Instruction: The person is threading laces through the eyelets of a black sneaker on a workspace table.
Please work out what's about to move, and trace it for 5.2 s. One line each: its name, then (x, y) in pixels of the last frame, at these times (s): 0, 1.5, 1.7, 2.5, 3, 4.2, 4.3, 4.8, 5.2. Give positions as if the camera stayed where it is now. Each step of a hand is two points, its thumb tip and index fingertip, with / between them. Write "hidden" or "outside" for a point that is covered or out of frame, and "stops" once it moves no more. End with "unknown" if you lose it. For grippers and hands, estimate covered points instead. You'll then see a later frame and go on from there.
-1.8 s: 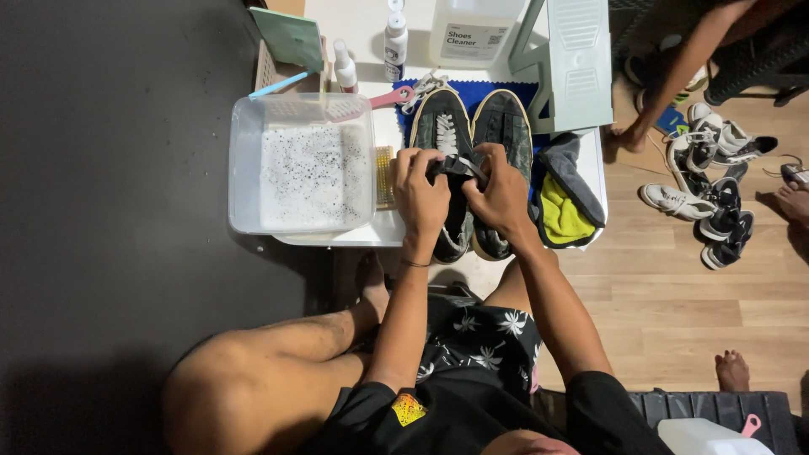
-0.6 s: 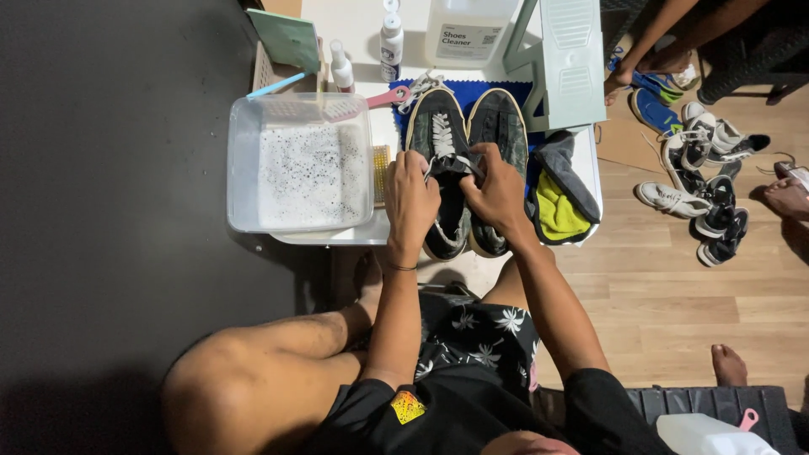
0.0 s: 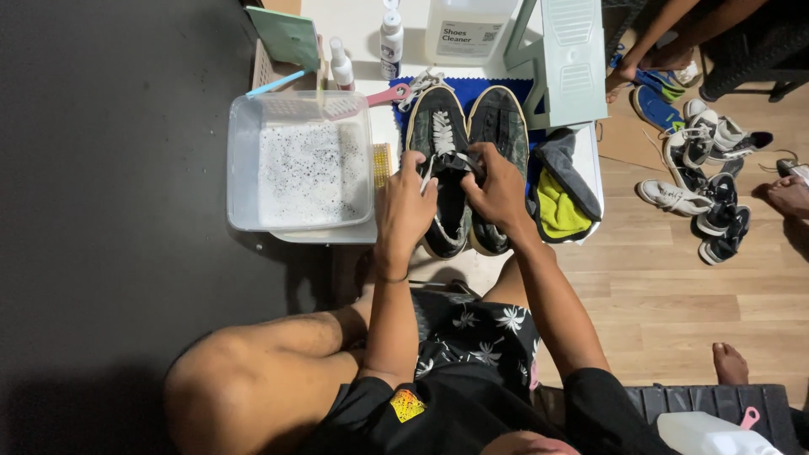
white shoelace: (441, 142) (434, 160) (433, 159) (442, 137) stops
left hand: (432, 183)/(422, 164) (403, 208)/(412, 198) (414, 196)/(422, 184) (456, 156)/(458, 152) (441, 148)/(444, 145) (445, 163)/(450, 162) (445, 163)/(450, 163) (442, 165)/(445, 165) (444, 168)/(447, 169)
right hand: (471, 177)/(471, 150) (469, 177)/(469, 152) (470, 178)/(469, 152) (463, 170)/(457, 164) (454, 156)/(457, 162) (460, 159)/(461, 169) stops

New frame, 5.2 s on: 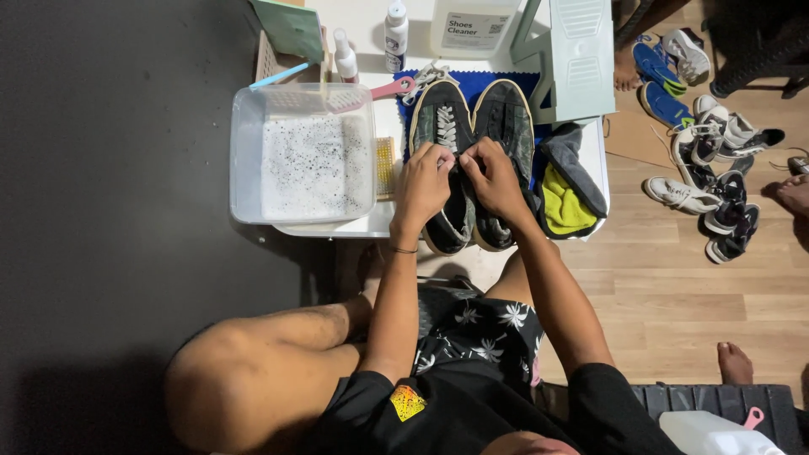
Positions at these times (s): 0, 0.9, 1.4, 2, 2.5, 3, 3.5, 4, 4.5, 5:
white shoelace: (446, 136) (445, 136) (445, 136) (446, 134) (446, 138) (445, 141) (446, 133) (446, 133) (457, 155) (464, 154)
left hand: (448, 163)/(450, 164) (449, 165)/(448, 166) (448, 166)/(451, 167) (450, 166)/(451, 168) (451, 173)/(455, 168) (454, 179)/(455, 172) (456, 166)/(459, 154) (452, 163)/(455, 161) (449, 180)/(447, 133) (447, 170)/(441, 132)
right hand: (462, 154)/(466, 163) (461, 159)/(463, 164) (458, 162)/(461, 162) (461, 165)/(468, 166) (479, 166)/(475, 159) (470, 170)/(471, 158) (468, 171)/(469, 158) (467, 168)/(464, 163) (510, 152)/(507, 156) (695, 209)/(693, 212)

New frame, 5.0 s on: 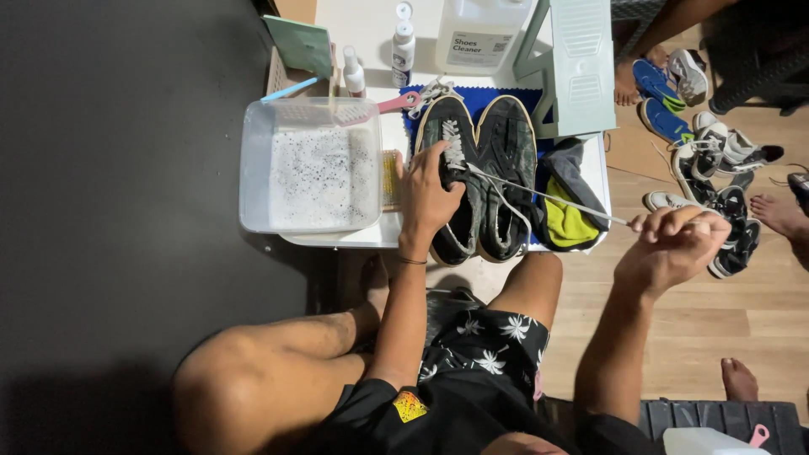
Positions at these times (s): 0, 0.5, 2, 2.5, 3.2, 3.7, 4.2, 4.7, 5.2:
white shoelace: (470, 167) (470, 167) (467, 166) (467, 168) (446, 140) stops
left hand: (453, 182)/(447, 145) (447, 183)/(449, 150) (441, 170)/(443, 184) (441, 173)/(445, 183) (440, 174)/(445, 168) (441, 175)/(435, 161) (445, 178)/(439, 168) (443, 175)/(440, 165) (442, 179)/(428, 155)
right hand: (698, 223)/(696, 225) (644, 214)/(640, 216) (670, 244)/(665, 247) (669, 224)/(709, 181) (457, 143)/(451, 123) (456, 152)/(454, 147) (457, 167)/(458, 164) (455, 165)/(461, 170) (448, 162)/(449, 163)

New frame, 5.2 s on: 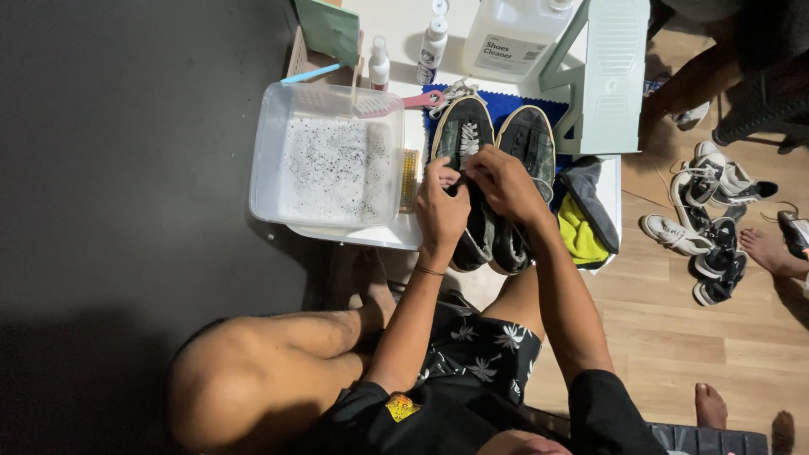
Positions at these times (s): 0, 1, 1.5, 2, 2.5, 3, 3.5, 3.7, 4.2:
left hand: (460, 186)/(449, 161) (454, 185)/(461, 170) (459, 182)/(462, 169) (455, 186)/(458, 178) (454, 188)/(458, 181) (458, 187)/(456, 186) (460, 185)/(455, 194) (456, 186)/(449, 193) (448, 191)/(455, 195)
right hand: (469, 170)/(469, 171) (470, 181)/(471, 177) (473, 178)/(471, 175) (465, 189)/(465, 174) (467, 189)/(467, 177) stops

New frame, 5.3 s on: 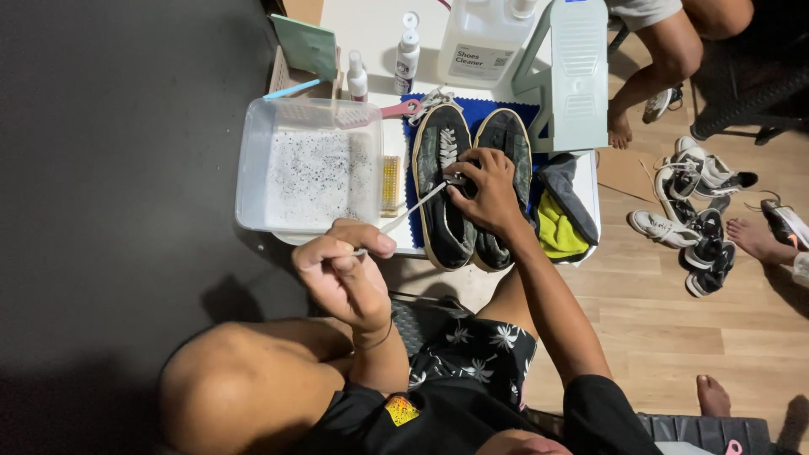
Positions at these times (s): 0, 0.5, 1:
left hand: (340, 259)/(346, 253) (327, 320)/(327, 322) (365, 346)/(358, 332)
right hand: (450, 190)/(449, 172) (449, 188)/(449, 172) (450, 194)/(462, 143)

